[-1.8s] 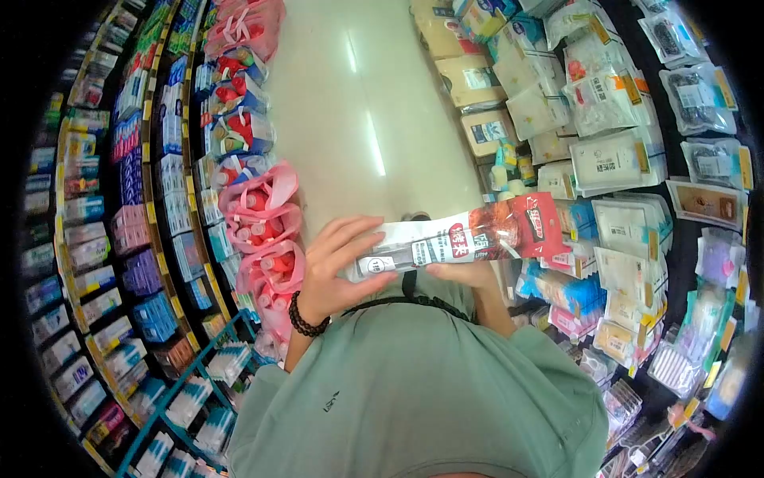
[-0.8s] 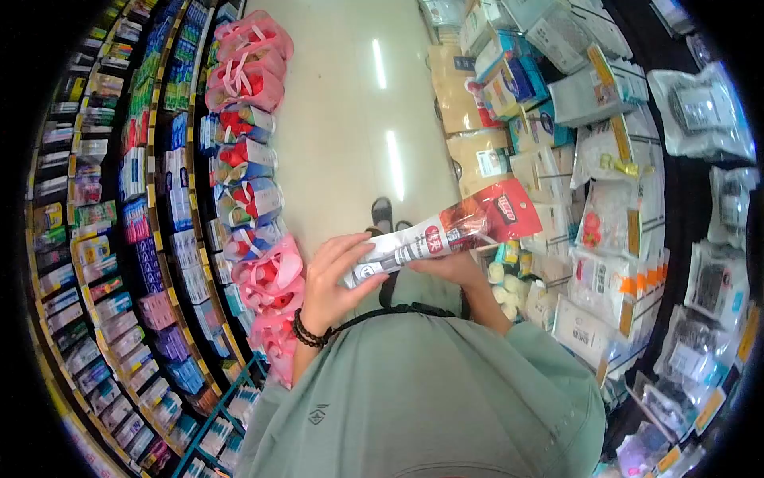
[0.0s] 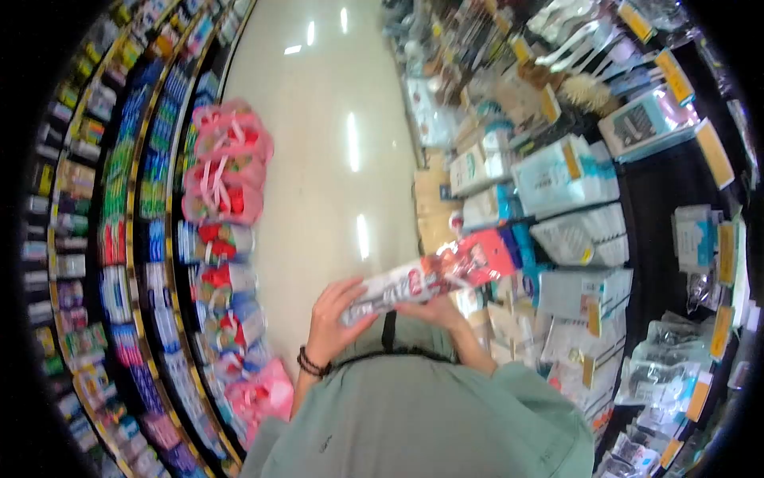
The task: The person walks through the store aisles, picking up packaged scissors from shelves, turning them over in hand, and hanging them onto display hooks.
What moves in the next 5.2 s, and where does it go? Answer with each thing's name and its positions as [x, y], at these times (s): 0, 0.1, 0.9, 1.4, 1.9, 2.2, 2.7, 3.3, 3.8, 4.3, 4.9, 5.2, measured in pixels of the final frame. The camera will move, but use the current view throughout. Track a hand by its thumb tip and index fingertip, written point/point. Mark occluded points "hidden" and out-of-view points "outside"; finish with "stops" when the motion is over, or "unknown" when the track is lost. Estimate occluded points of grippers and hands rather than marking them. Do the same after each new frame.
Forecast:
red and white packet of metal tongs: [427, 278] [426, 249] [404, 32] outside outside outside outside outside outside outside hidden hidden
left hand: [370, 314]/[364, 289] [367, 287]/[361, 264] [372, 51]/[363, 39] [370, 9]/[367, 8] outside outside outside outside outside outside [340, 2]/[340, 8] [381, 80]/[385, 90]
right hand: [398, 310]/[397, 290] [393, 281]/[393, 265] [385, 45]/[380, 44] [388, 1]/[385, 3] outside outside outside outside outside [402, 5]/[413, 6] [366, 27]/[387, 29] [309, 81]/[329, 86]

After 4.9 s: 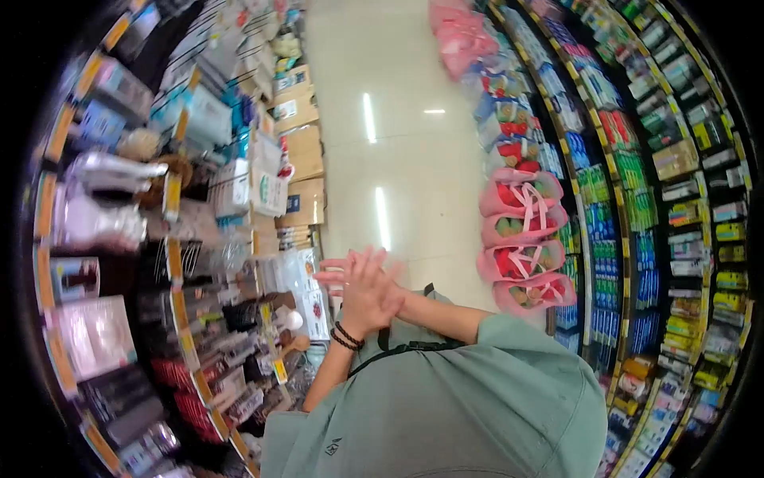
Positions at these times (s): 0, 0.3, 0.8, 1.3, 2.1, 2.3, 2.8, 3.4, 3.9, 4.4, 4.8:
left hand: [399, 291]/[395, 263] [341, 208]/[338, 198] [373, 59]/[375, 59] [400, 30]/[401, 32] outside outside outside outside outside stops
right hand: [356, 252]/[327, 258] [423, 165]/[399, 169] [433, 47]/[418, 48] [440, 2]/[435, 1] outside outside outside outside outside outside outside

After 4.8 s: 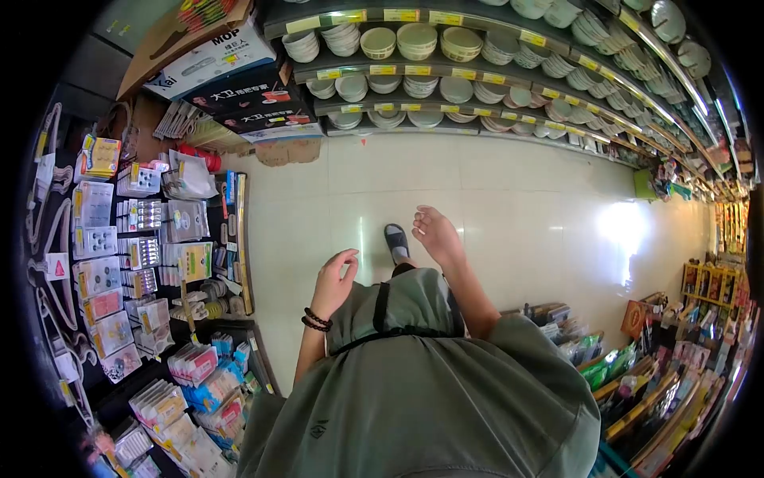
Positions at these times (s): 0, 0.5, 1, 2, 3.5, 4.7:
packaged scissors with red and yellow handles: hidden hidden hidden outside [199, 282] [220, 444]
left hand: [356, 264]/[356, 252] [339, 230]/[335, 216] [271, 172]/[270, 165] outside [242, 285]/[237, 284] [226, 436]/[230, 438]
right hand: [425, 210]/[420, 210] [387, 162]/[380, 165] [305, 118]/[296, 122] outside/[197, 10] [207, 272]/[210, 278] [207, 435]/[214, 436]

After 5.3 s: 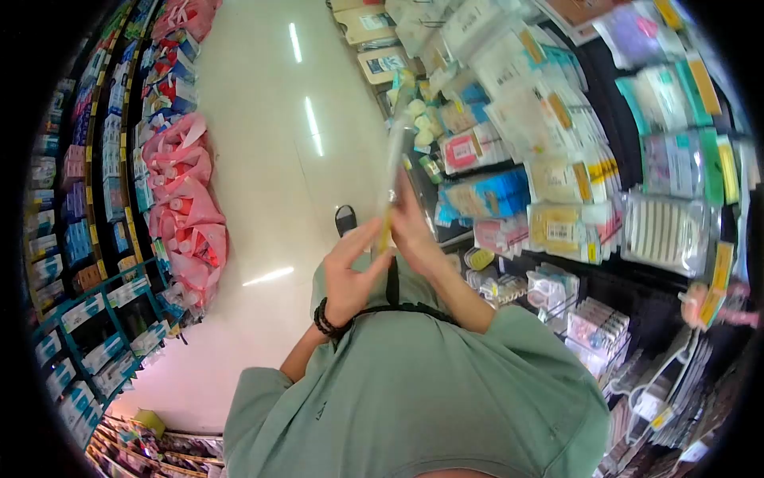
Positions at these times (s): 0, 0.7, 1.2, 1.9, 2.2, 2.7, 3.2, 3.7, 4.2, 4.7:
packaged scissors with red and yellow handles: [393, 185] [345, 32] outside outside outside outside outside hidden hidden hidden
left hand: [388, 251]/[379, 222] [343, 59]/[315, 50] outside outside outside outside outside unknown
right hand: [391, 206]/[398, 174] [382, 32]/[348, 33] outside outside outside outside outside unknown

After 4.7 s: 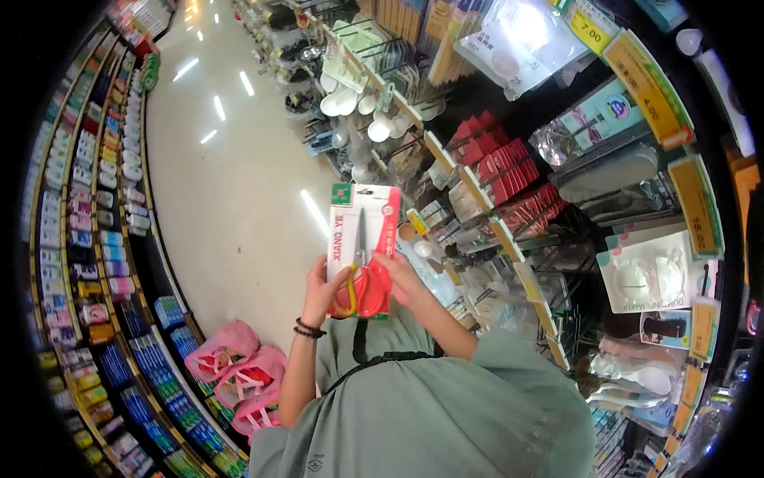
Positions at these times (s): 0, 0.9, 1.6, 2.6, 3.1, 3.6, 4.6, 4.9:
packaged scissors with red and yellow handles: [362, 251] [405, 153] [432, 129] hidden hidden hidden hidden hidden
left hand: [347, 269]/[343, 256] [381, 152]/[387, 153] [414, 122]/[417, 126] [381, 201]/[389, 198] [408, 369]/[408, 371] [421, 468]/[419, 467] outside outside
right hand: [376, 252]/[367, 250] [406, 159]/[403, 161] [419, 161]/[440, 160] [375, 349]/[377, 341] [351, 435]/[354, 429] outside outside outside

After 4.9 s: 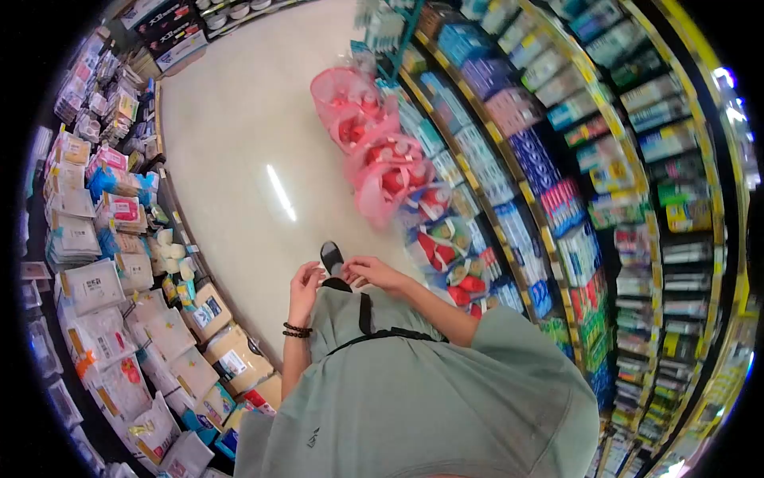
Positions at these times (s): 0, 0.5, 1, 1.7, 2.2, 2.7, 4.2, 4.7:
left hand: [317, 272]/[319, 263] [259, 156]/[263, 150] [234, 54]/[238, 53] [229, 3]/[234, 4] outside outside unknown
right hand: [350, 267]/[343, 272] [283, 147]/[277, 154] [258, 41]/[252, 46] [244, 6]/[241, 10] outside outside unknown

